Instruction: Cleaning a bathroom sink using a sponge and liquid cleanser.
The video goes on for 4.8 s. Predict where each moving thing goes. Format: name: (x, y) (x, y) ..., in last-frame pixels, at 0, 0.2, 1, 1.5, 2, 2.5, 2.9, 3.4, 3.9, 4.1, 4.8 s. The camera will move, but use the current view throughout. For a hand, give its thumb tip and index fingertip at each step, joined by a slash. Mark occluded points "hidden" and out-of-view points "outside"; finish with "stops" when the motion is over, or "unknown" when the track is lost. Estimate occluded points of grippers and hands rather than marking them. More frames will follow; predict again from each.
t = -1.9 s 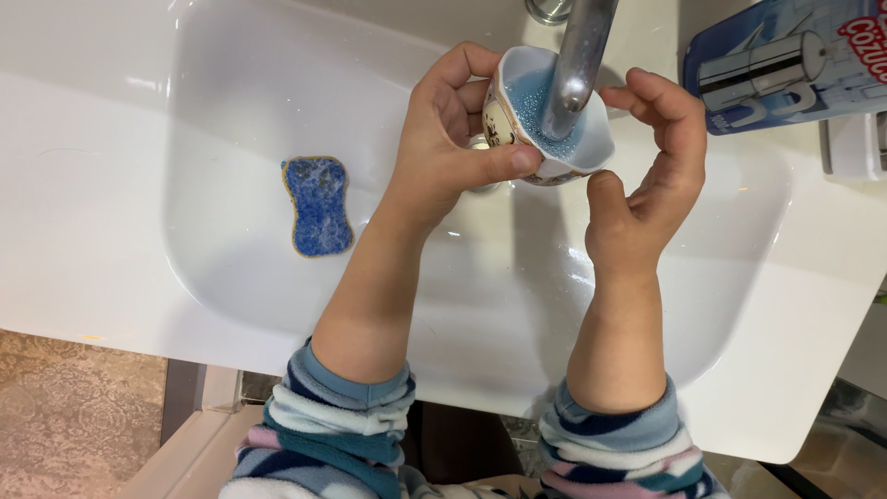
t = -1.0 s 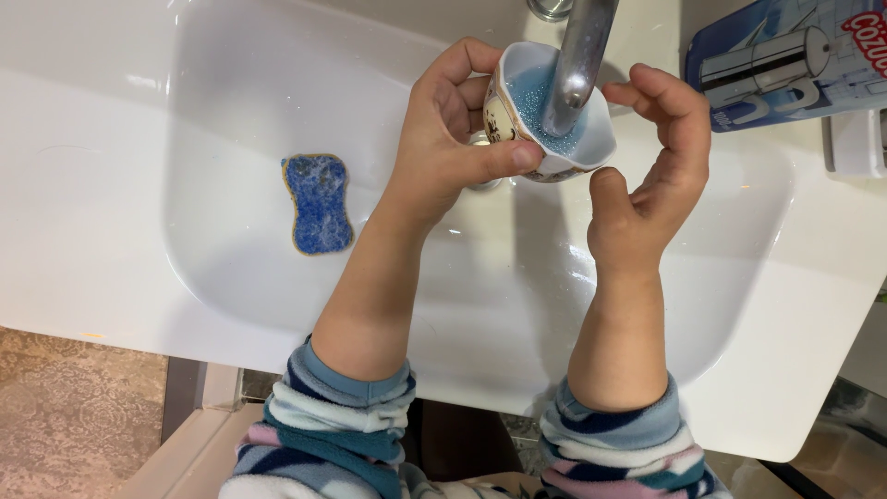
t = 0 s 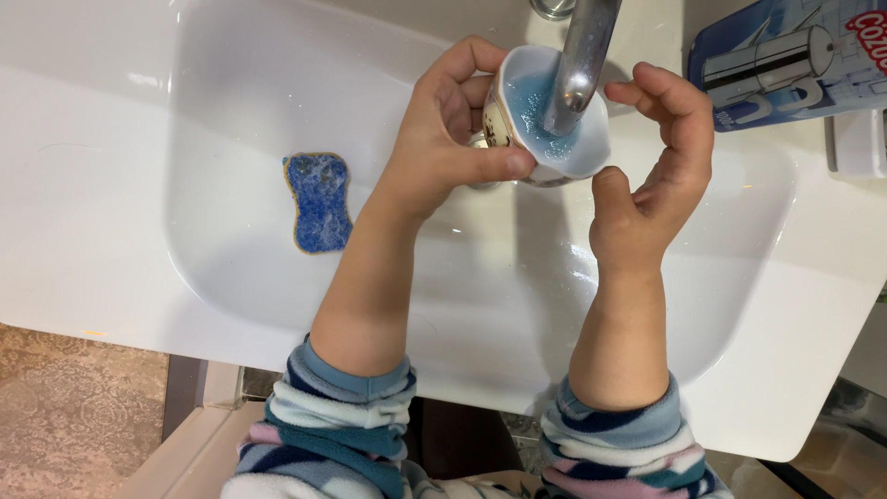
small white patterned bowl: (547, 115) (555, 129) (545, 127) (554, 113) (550, 112) (507, 127) (467, 108) hidden hidden outside hidden
left hand: (530, 165)/(515, 83) (532, 177)/(524, 97) (508, 155)/(522, 97) (509, 124)/(535, 69) (516, 137)/(523, 75) (470, 180)/(484, 84) (422, 167)/(436, 50) unknown
right hand: (609, 171)/(636, 91) (598, 155)/(640, 91) (612, 171)/(643, 89) (614, 176)/(638, 90) (617, 179)/(640, 91) (636, 170)/(669, 88) (680, 147)/(733, 45) (685, 367)/(713, 312) (692, 392)/(741, 359) (696, 389)/(744, 358) (694, 383)/(727, 349)

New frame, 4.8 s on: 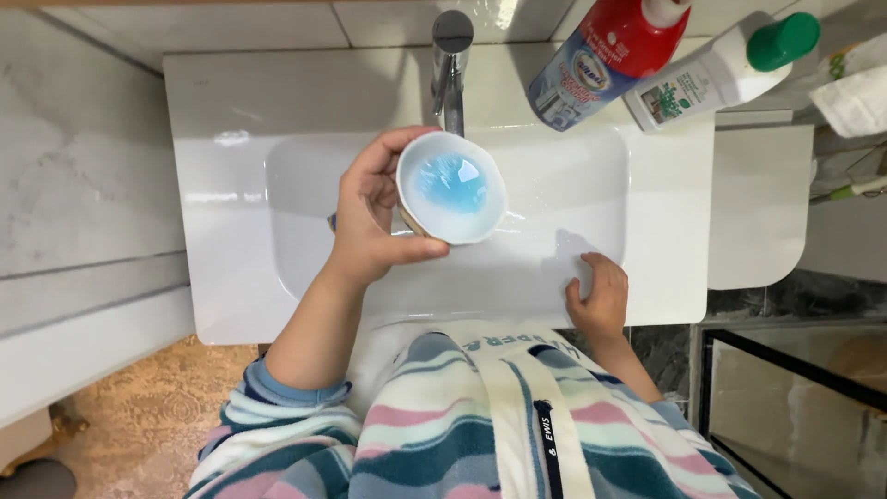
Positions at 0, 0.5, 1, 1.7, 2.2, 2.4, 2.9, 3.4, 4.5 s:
small white patterned bowl: (449, 189) (491, 265) (471, 257) (456, 227) (454, 186) (459, 174) (463, 163) stops
left hand: (444, 246)/(429, 138) (494, 323)/(469, 215) (480, 307)/(447, 212) (462, 258)/(438, 199) (471, 212)/(435, 162) (478, 198)/(441, 150) (482, 180)/(450, 138) (481, 167)/(445, 131) (479, 174)/(438, 133)
right hand: (576, 281)/(584, 257) (527, 286)/(526, 224) (540, 274)/(547, 226) (584, 259)/(589, 230) (576, 259)/(581, 230) stops

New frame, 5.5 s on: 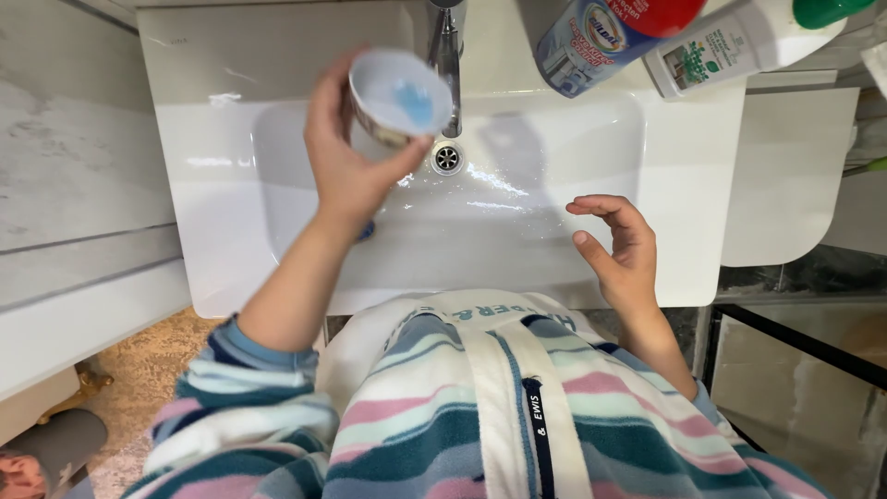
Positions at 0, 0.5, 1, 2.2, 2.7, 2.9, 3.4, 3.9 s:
small white patterned bowl: (399, 97) (395, 12) (417, 7) (519, 170) hidden hidden hidden hidden
red and blue cleanser bottle: (610, 30) (610, 30) (610, 30) (610, 30) (599, 60) (595, 71) (586, 96) (584, 181)
left hand: (423, 137)/(360, 61) (425, 31)/outside (425, 46)/(401, 11) (539, 222)/(463, 113) outside unknown
right hand: (576, 235)/(579, 205) (587, 239)/(592, 209) (586, 237)/(591, 208) (556, 229)/(566, 184) (618, 88)/(702, 20) (599, 42)/(640, 1) (563, 133)/(585, 85) (581, 212)/(600, 167)

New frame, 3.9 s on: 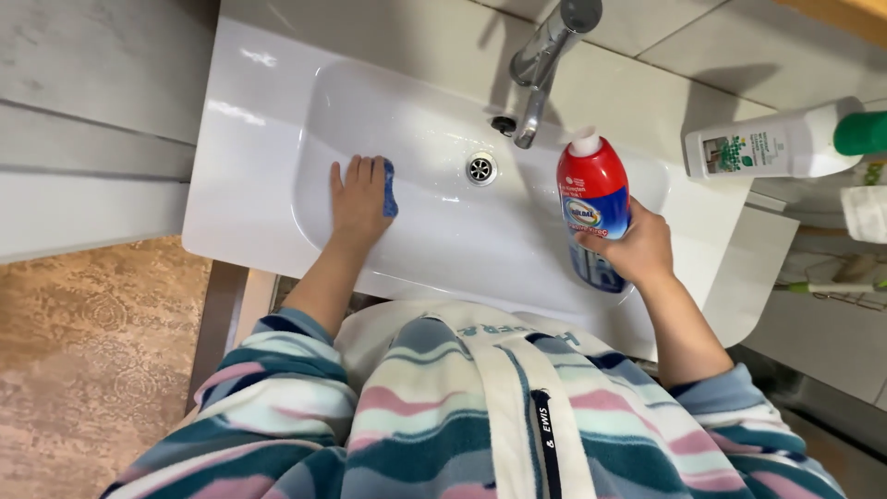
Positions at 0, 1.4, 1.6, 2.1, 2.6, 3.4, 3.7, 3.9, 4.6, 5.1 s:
red and blue cleanser bottle: (596, 211) (578, 207) (578, 206) (579, 208) (587, 205) (612, 166) (644, 136) (653, 127) (654, 120) (646, 201)
left hand: (382, 203)/(377, 157) (383, 225)/(367, 170) (382, 225)/(367, 170) (382, 225)/(368, 171) (382, 225)/(369, 171) (384, 225)/(370, 173) (385, 225)/(372, 173) (386, 225)/(373, 172) (385, 226)/(372, 173) (387, 235)/(378, 172)
right hand: (580, 240)/(602, 205) (580, 238)/(603, 209) (581, 238)/(603, 211) (583, 238)/(606, 212) (590, 231)/(615, 207) (610, 194)/(638, 167) (635, 171)/(670, 141) (643, 163)/(680, 131) (642, 158)/(683, 131) (626, 232)/(657, 211)

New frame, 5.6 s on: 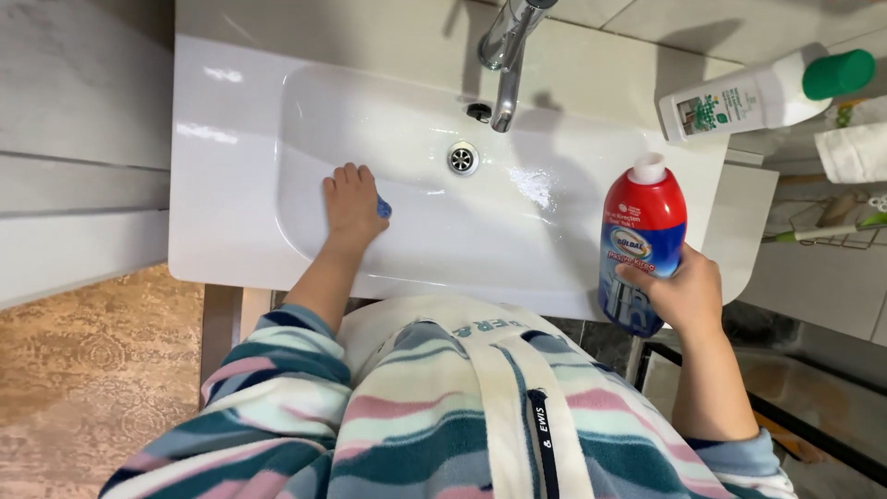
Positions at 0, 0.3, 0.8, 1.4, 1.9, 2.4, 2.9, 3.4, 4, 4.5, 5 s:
blue and yellow sponge: (380, 207) (384, 211) (378, 206) (390, 219) (456, 170) (451, 169) (500, 157) (440, 168) (477, 175) (524, 160) (510, 153)
red and blue cleanser bottle: (640, 247) (606, 254) (558, 245) (642, 169) (683, 56) (700, 47) stops
left hand: (378, 221)/(361, 170) (386, 215)/(369, 181) (387, 234)/(355, 183) (400, 228)/(365, 197) (447, 176)/(433, 171) (430, 266)/(417, 257) (328, 220)/(318, 188) (342, 235)/(322, 205) (349, 234)/(320, 199) stops
right hand: (621, 272)/(646, 252) (599, 276)/(620, 250) (565, 267)/(579, 241) (606, 195)/(634, 170) (624, 81)/(690, 57) (465, 186)/(462, 155) (498, 184)/(506, 161) (446, 205)/(433, 169) (448, 223)/(456, 173) (493, 180)/(509, 140) (461, 194)/(482, 153)

